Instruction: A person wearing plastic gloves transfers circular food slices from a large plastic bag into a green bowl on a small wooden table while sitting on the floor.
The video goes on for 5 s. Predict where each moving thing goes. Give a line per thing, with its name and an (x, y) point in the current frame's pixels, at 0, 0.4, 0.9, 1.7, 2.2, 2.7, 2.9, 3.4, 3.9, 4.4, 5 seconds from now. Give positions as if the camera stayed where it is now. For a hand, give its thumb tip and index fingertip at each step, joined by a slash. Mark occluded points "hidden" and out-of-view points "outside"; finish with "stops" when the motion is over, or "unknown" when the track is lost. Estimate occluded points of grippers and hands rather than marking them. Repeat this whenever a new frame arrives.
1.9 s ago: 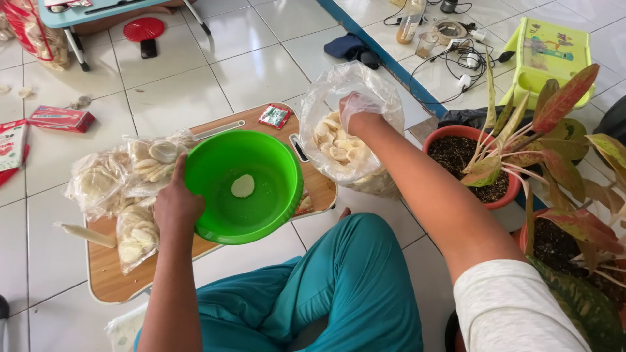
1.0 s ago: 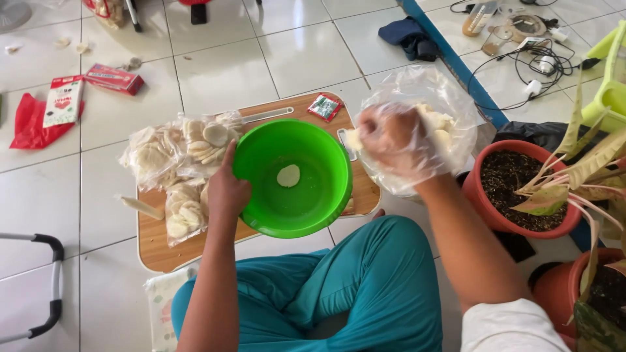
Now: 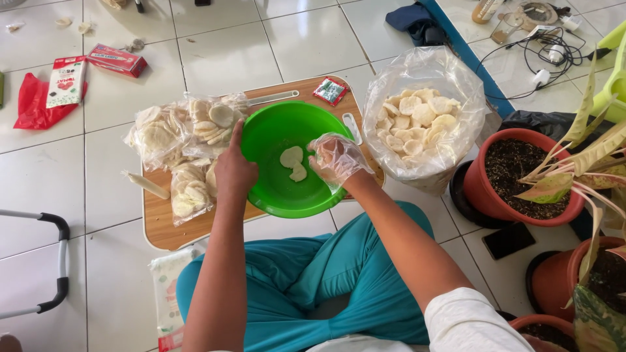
round pale food slice: hidden hidden hidden hidden (393, 77) (290, 161) (269, 167) stops
right hand: (311, 156)/(310, 150) (344, 108)/(349, 120) (388, 81)/(413, 68) (395, 88)/(414, 78) (405, 69)/(430, 70) (309, 149)/(312, 149) (288, 161)/(294, 150) (301, 154)/(297, 152) (419, 103)/(425, 104) (425, 108)/(432, 100) (425, 82)/(424, 92)

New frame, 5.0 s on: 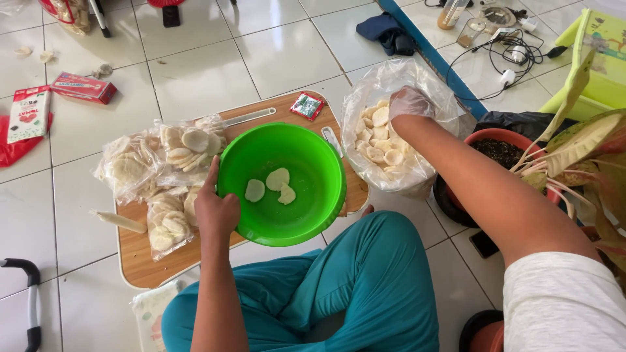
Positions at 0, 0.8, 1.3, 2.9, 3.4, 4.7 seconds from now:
round pale food slice: hidden (345, 131) (295, 196) stops
right hand: (405, 90)/(405, 99) (352, 129)/(345, 118) (282, 178)/(279, 168) (390, 102)/(418, 95) (377, 115)/(396, 101) (376, 118)/(381, 110)

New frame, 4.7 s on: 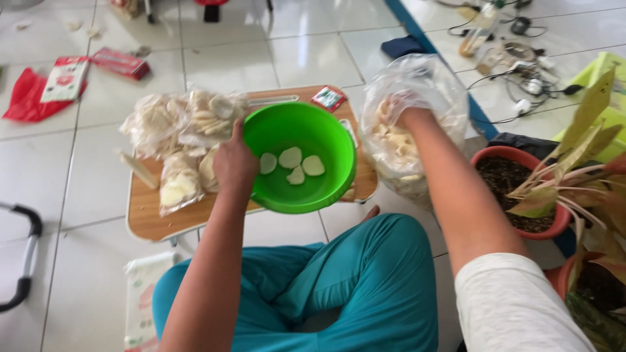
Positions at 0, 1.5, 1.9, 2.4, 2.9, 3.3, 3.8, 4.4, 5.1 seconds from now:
right hand: (391, 116)/(396, 111) (376, 94)/(361, 91) (306, 160)/(289, 148) (302, 169)/(312, 169) (392, 92)/(405, 109) (393, 112)/(407, 107) (385, 118)/(398, 113) (395, 103)/(406, 106) (291, 152)/(286, 149)

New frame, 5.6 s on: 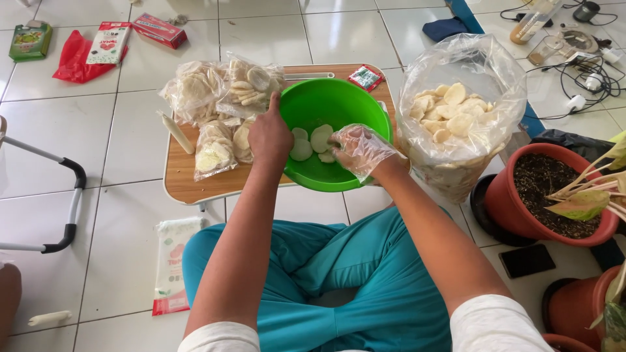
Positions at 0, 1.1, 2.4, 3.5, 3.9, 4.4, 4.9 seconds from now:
round pale food slice: hidden hidden (415, 63) (323, 127) stops
right hand: (331, 147)/(330, 144) (442, 89)/(456, 77) (419, 62)/(423, 55) (337, 132)/(334, 133) (360, 105)/(359, 105) (423, 100)/(449, 89) (410, 113)/(427, 107)

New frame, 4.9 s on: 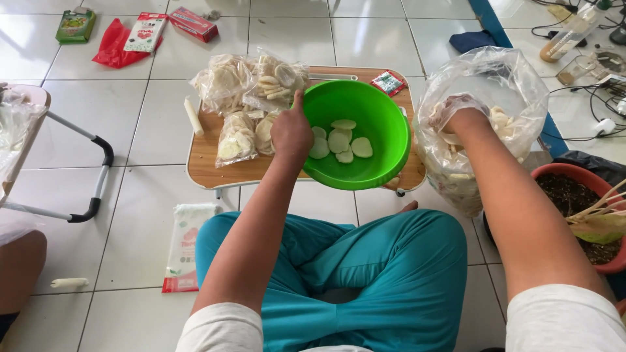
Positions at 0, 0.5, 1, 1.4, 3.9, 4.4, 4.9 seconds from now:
white candle: (194, 116) (194, 116) (194, 116) (194, 116) (157, 129) (190, 129) (183, 134)
broken pale food slice: hidden hidden hidden (470, 80) (353, 172) stops
left hand: (299, 125)/(296, 90) (305, 122)/(299, 92) (304, 123)/(298, 99) (305, 130)/(296, 94) (176, 142)/(165, 135) (205, 149)/(192, 135) (175, 147)/(139, 132)
right hand: (432, 117)/(451, 113) (436, 115)/(449, 112) (436, 120)/(443, 109) (504, 92)/(502, 97) unknown

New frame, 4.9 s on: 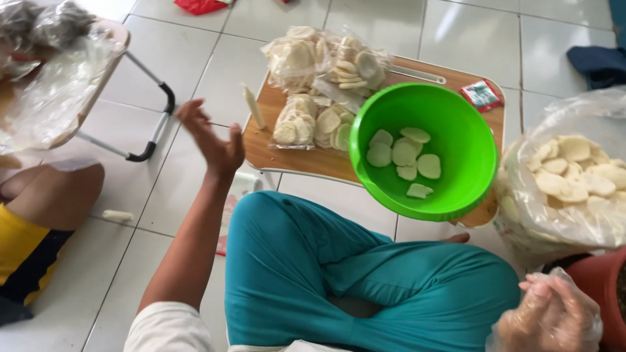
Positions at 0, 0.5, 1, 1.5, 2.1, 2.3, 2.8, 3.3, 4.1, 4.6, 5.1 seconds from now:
green plastic bowl: (424, 151) (417, 153) (417, 150) (419, 147) (418, 143) (420, 145) (417, 142) (403, 141) (404, 141) (410, 143) (409, 140)
left hand: (236, 122)/(205, 99) (372, 137)/(361, 95) (368, 115)/(380, 83) (365, 113)/(376, 77) (366, 111)/(376, 76) (366, 112)/(378, 76) (366, 108)/(382, 76) (367, 118)/(381, 80) (364, 117)/(377, 78) stops
right hand: (544, 281)/(553, 277) (611, 226)/(609, 227) (535, 191)/(562, 168) (576, 146)/(596, 159) (408, 159)/(421, 167) (417, 171)/(420, 156) (431, 168)/(425, 161) (539, 151)/(549, 150) (543, 147)/(543, 149) (573, 136)/(584, 142) (440, 129)/(439, 124)

